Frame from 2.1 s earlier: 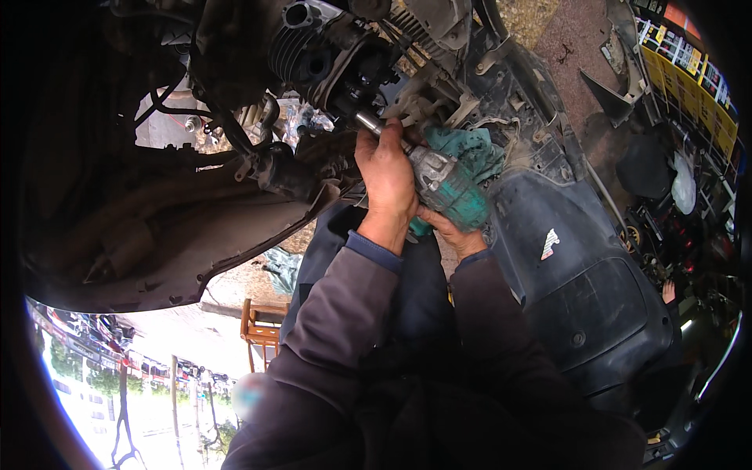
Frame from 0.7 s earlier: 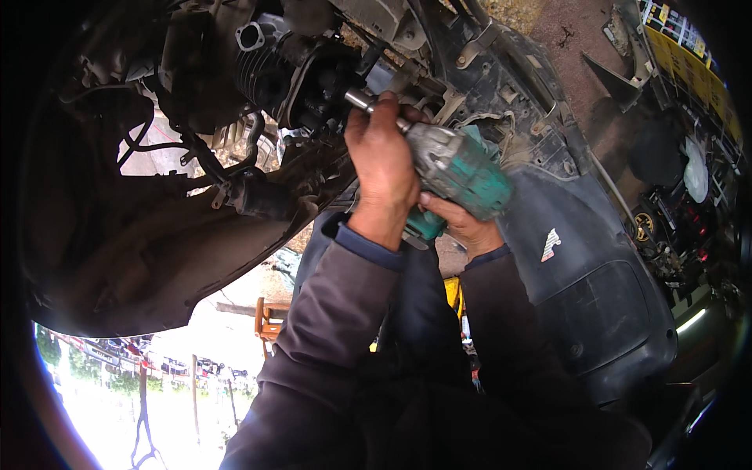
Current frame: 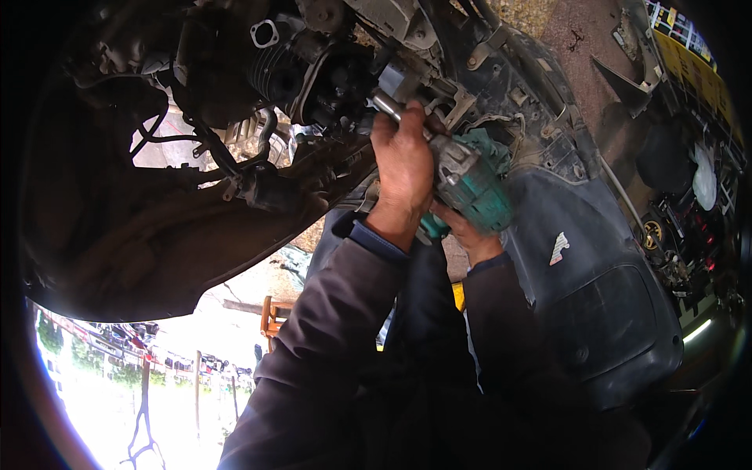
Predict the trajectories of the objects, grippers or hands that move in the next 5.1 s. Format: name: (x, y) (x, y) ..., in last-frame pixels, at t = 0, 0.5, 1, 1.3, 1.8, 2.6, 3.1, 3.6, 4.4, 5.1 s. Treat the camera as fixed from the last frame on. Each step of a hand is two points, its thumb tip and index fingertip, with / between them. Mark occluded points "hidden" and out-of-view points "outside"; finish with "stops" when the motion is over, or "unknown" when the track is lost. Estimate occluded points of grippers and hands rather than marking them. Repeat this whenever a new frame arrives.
green cordless impact wrench: (468, 184) (442, 184) (439, 179) (440, 178) (462, 171) (464, 164) (463, 156) (467, 163) (427, 198) (432, 182)
chrome deep socket: (387, 105) (363, 126) (359, 123) (359, 122) (358, 90) (363, 93) (378, 89) (384, 96) (337, 131) (353, 121)
left hand: (410, 105)/(416, 107) (385, 119)/(393, 120) (381, 115)/(388, 115) (378, 115)/(389, 117) (381, 88)/(404, 100) (388, 86)/(403, 94) (400, 84)/(410, 86) (405, 95)/(413, 99) (360, 124)/(369, 129) (375, 114)/(382, 116)
right hand: (424, 205)/(434, 167) (400, 212)/(404, 203) (400, 202)/(404, 192) (403, 201)/(405, 191) (418, 199)/(422, 173) (417, 190)/(423, 155) (423, 181)/(424, 168) (425, 192)/(427, 170) (390, 217)/(389, 190) (393, 205)/(398, 194)

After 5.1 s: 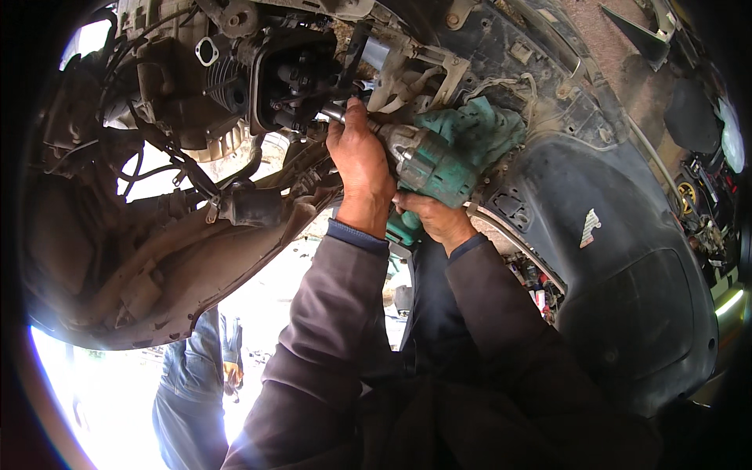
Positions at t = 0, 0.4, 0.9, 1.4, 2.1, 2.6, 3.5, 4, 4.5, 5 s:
green cordless impact wrench: (432, 166) (458, 144) (459, 132) (445, 153) (451, 182) (470, 218) (423, 174) (447, 143) (460, 159) (458, 127)
chrome deep socket: (333, 113) (350, 79) (345, 74) (317, 84) (341, 92) (381, 145) (314, 119) (321, 77) (348, 86) (345, 70)
left hand: (355, 101)/(366, 100) (375, 73)/(391, 77) (369, 62)/(382, 62) (339, 73)/(365, 78) (364, 91)/(393, 103) (402, 151)/(418, 152) (335, 106)/(349, 110) (350, 66)/(366, 70) (371, 76)/(386, 79) (368, 61)/(384, 61)
right hand: (393, 197)/(397, 184) (413, 179)/(414, 168) (414, 168)/(413, 161) (403, 187)/(404, 160) (410, 202)/(416, 176) (436, 237)/(441, 215) (382, 209)/(382, 205) (408, 179)/(405, 164) (418, 185)/(418, 161) (417, 162)/(405, 161)

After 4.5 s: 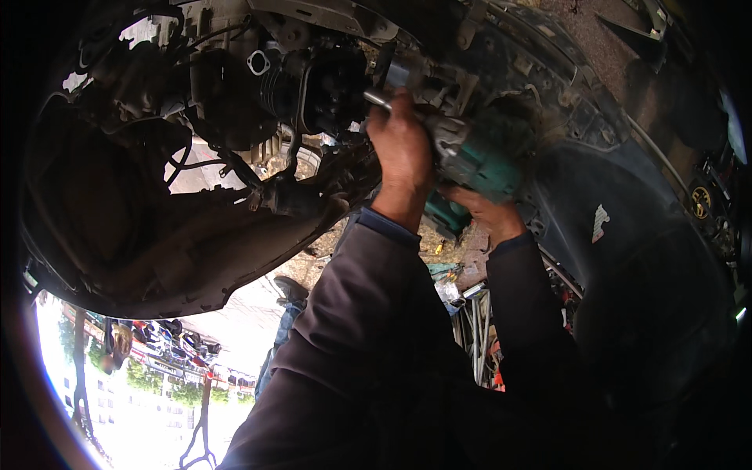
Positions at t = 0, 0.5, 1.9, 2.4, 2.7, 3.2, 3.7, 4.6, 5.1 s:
green cordless impact wrench: (475, 160) (471, 134) (453, 266) (436, 305) (400, 310) (375, 306) (381, 321) (363, 322) (370, 329)
chrome deep socket: (377, 99) (374, 87) (385, 200) (462, 102) hidden hidden hidden hidden hidden
left hand: (397, 89)/(409, 93) (393, 79)/(406, 79) (404, 195)/(411, 198) (455, 125)/(440, 94) (435, 73)/(422, 41) (453, 131)/(462, 104) (425, 250)/(422, 244) (426, 263)/(433, 262) (427, 263)/(432, 261)
right hand: (439, 185)/(439, 164) (438, 167)/(428, 167) (429, 282)/(435, 263) (423, 310)/(430, 304) (387, 313)/(396, 305) (366, 307)/(374, 301) (380, 316)/(384, 313) (372, 315)/(371, 309) (377, 317)/(378, 311)

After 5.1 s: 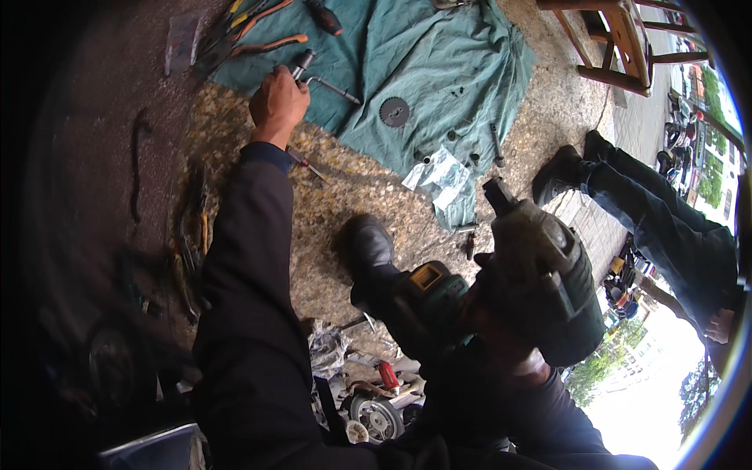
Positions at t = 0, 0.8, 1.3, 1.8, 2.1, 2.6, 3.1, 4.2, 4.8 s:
green cordless impact wrench: (544, 282) hidden hidden outside outside outside outside (318, 388) (284, 393)
steel socket extension bar: (302, 65) hidden outside outside outside outside outside (334, 379) (347, 367)
right hand: (479, 304)/(472, 270) outside outside outside outside outside outside (353, 396)/(343, 381) (324, 400)/(311, 373)

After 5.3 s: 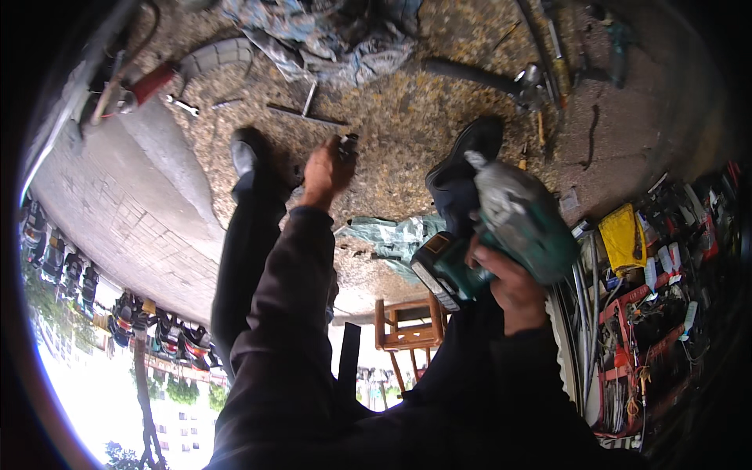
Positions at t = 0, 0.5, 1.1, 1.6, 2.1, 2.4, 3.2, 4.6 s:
green cordless impact wrench: (519, 223) (656, 405) hidden hidden hidden hidden hidden hidden
steel socket extension bar: (347, 143) (552, 433) hidden hidden hidden hidden hidden hidden
small chrome socket: (350, 141) (399, 200) hidden hidden hidden hidden hidden hidden
left hand: (353, 151)/(341, 142) outside unknown
right hand: (475, 251)/(481, 221) (590, 428)/(640, 383) unknown

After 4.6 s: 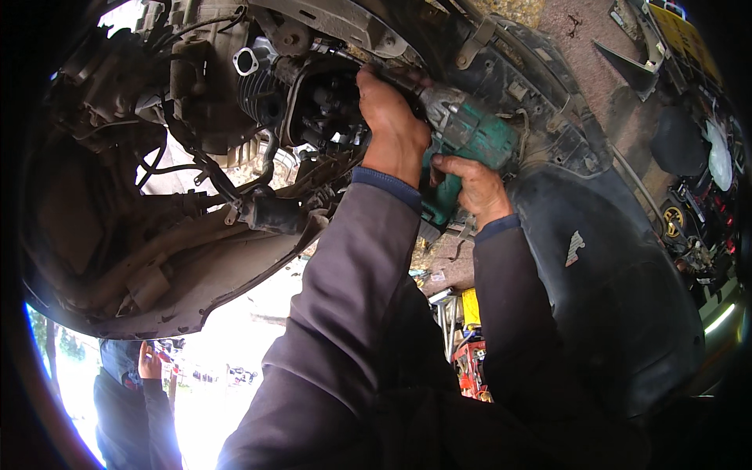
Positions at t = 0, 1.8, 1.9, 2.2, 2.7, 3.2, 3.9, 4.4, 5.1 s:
green cordless impact wrench: (469, 129) (468, 311) (467, 311) (456, 312) (420, 255) (407, 232) (402, 249) stops
steel socket extension bar: (391, 76) (426, 263) (425, 267) (423, 281) (390, 232) (381, 220) (378, 232) stops
small chrome socket: (343, 54) (399, 239) (398, 243) (401, 260) (374, 221) (368, 215) hidden hidden hidden
dirty green rag: (460, 161) (460, 161) (460, 161) (460, 161) (460, 161) (460, 161) (460, 161) (460, 163) (486, 224)
left hand: (371, 67)/(401, 64) (432, 264)/(430, 260) (430, 270)/(427, 266) (422, 298)/(422, 289) (331, 276)/(332, 271) (317, 268)/(318, 261) (267, 295)/(272, 287) (266, 292)/(270, 287) (290, 309)/(294, 298)
right hand: (439, 161)/(436, 164) (450, 281)/(455, 267) (450, 284)/(455, 271) (445, 303)/(449, 291) (412, 255)/(411, 252) (402, 232)/(417, 222) (431, 194)/(456, 169) (448, 178)/(458, 163) (524, 249)/(532, 247)

